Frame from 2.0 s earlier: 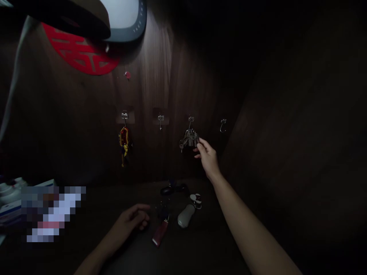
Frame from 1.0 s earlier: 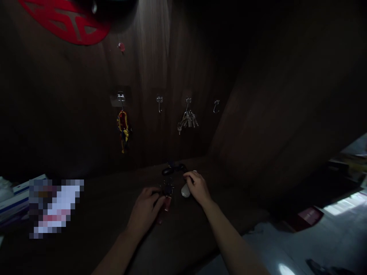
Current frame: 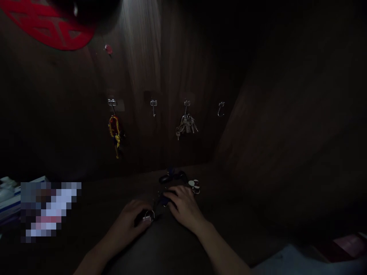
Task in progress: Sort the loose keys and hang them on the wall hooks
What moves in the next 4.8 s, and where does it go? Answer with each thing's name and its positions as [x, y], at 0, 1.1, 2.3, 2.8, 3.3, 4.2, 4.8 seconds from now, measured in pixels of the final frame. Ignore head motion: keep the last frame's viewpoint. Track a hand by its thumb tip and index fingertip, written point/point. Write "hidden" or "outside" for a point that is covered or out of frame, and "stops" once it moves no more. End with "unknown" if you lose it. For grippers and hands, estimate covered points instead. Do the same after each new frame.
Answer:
small blue key fob: [171, 173] [171, 173] [171, 173] [171, 173] [176, 176] [184, 169] [170, 152]
dark fob on metal clasp: [164, 201] [182, 192] [181, 200] stops
keys with shiny pink tag: [149, 217] [143, 226] stops
left hand: [150, 220]/[154, 213] [128, 202]/[131, 201] stops
right hand: [171, 203]/[163, 194] [188, 188]/[185, 187] [182, 200]/[179, 200] [177, 183]/[177, 187] [179, 174]/[174, 173] [184, 169]/[181, 166] [168, 143]/[169, 145]

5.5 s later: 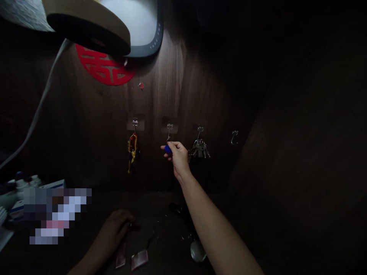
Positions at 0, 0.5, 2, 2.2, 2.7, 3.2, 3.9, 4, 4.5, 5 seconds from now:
dark fob on metal clasp: [188, 235] [188, 235] [190, 234] [190, 231] [184, 219] [180, 210] [176, 220] [173, 220] [149, 222] [139, 231]
left hand: [129, 222]/[136, 223] [129, 223]/[136, 223] [130, 222]/[136, 221] [130, 222]/[136, 222] [130, 223]/[136, 222] [130, 223]/[136, 222] [131, 222]/[138, 222] [137, 221]/[143, 220] [149, 231]/[152, 222] [142, 219]/[147, 225]
right hand: [168, 142]/[169, 144] [172, 166]/[171, 163] [197, 229]/[187, 230] [189, 240]/[185, 235] [177, 215]/[177, 214] [180, 198]/[177, 195] [179, 205]/[176, 197] [175, 209]/[174, 197] [152, 222]/[149, 216] [155, 214]/[152, 213]

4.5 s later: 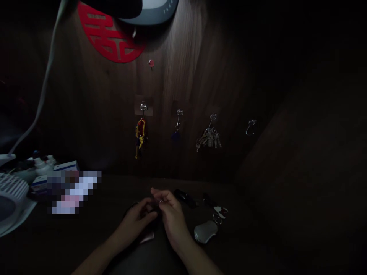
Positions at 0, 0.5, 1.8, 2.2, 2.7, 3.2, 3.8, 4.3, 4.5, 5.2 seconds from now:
dark fob on metal clasp: [156, 205] [146, 212] [181, 137] [178, 142] [176, 137] stops
keys with shiny pink tag: [147, 238] [147, 238] [147, 238] [147, 238] [147, 238] [147, 238] [149, 234] [148, 234] [150, 235] [159, 219]
left hand: [156, 212]/[159, 205] [149, 202]/[154, 207] [148, 203]/[152, 203] [146, 201]/[150, 200] [147, 203]/[151, 202] [146, 203]/[150, 203] [148, 208]/[153, 208] [154, 210]/[158, 202] [157, 214]/[160, 213] [152, 202]/[155, 206]
right hand: [160, 205]/[157, 200] [163, 198]/[160, 197] [182, 129]/[179, 131] [179, 136]/[178, 138] [176, 169]/[175, 170] [170, 206]/[166, 207] [172, 207]/[168, 207] [162, 209]/[161, 206] [161, 209]/[161, 207] [164, 201]/[163, 202]

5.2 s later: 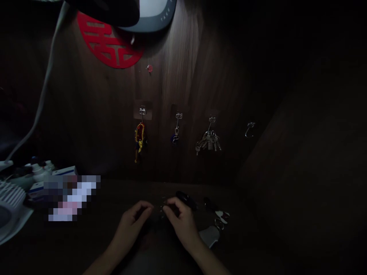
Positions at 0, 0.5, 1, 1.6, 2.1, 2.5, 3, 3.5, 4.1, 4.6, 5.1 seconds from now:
keys with shiny pink tag: [159, 225] [175, 190] [175, 160] [177, 163] [177, 164] [170, 159] stops
keys with dark pink tag: [126, 249] [126, 249] [126, 249] [126, 249] [126, 249] [126, 249] [126, 249] [123, 241] [144, 226] [154, 212] [150, 217]
left hand: [152, 208]/[154, 212] [148, 208]/[151, 212] [147, 211]/[150, 214] [149, 215]/[151, 219] [148, 216]/[152, 221] [147, 213]/[150, 218] [136, 201]/[139, 203] [131, 200]/[134, 202] [143, 214]/[146, 212] [148, 214]/[152, 207] [148, 208]/[148, 216]
right hand: [164, 206]/[163, 208] [177, 175]/[176, 176] [178, 134]/[178, 136] [181, 133]/[181, 134] [181, 134]/[177, 135] [177, 146]/[172, 136] [167, 190]/[159, 186] [144, 228]/[133, 214] [165, 208]/[160, 203] [164, 207]/[158, 208] [155, 205]/[155, 203]

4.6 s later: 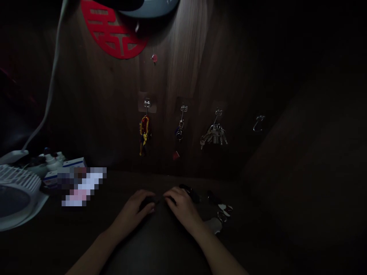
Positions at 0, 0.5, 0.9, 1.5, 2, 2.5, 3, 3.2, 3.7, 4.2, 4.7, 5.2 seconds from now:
keys with dark pink tag: [158, 202] [155, 207] [154, 204] [175, 182] [177, 145] [176, 147] stops
left hand: [152, 204]/[156, 198] [152, 198]/[153, 205] [152, 198]/[153, 201] [151, 201]/[156, 195] [154, 209]/[160, 209] stops
right hand: [168, 198]/[162, 198] [160, 195]/[159, 194] [158, 202]/[155, 203] [179, 171]/[178, 173] [187, 122]/[187, 124] [183, 127]/[184, 130] [179, 165]/[179, 168] [182, 184]/[182, 188] [197, 196]/[196, 200] [213, 188]/[214, 191] [228, 192]/[226, 194] [209, 201]/[202, 195]

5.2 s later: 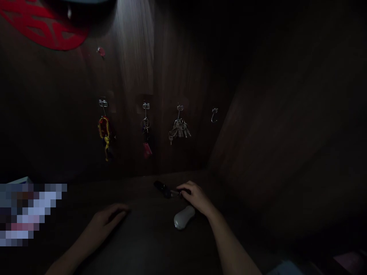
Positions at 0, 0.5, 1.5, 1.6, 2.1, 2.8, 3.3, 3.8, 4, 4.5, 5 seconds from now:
black key on ring: [183, 192] [192, 189] [214, 128] [213, 129] stops
keys with long black fob: [163, 189] [163, 189] [163, 189] [163, 189] [163, 189] [163, 189] [162, 189] [164, 191] [173, 189] [201, 170] [219, 149]
right hand: [182, 191]/[175, 187] [189, 178]/[187, 181] [219, 119]/[218, 121] [216, 121]/[215, 122] [216, 129]/[213, 127] [186, 167]/[184, 167] [169, 189]/[157, 183] [170, 186]/[167, 188] [176, 178]/[177, 181] [206, 164]/[202, 161] [221, 138]/[224, 138]

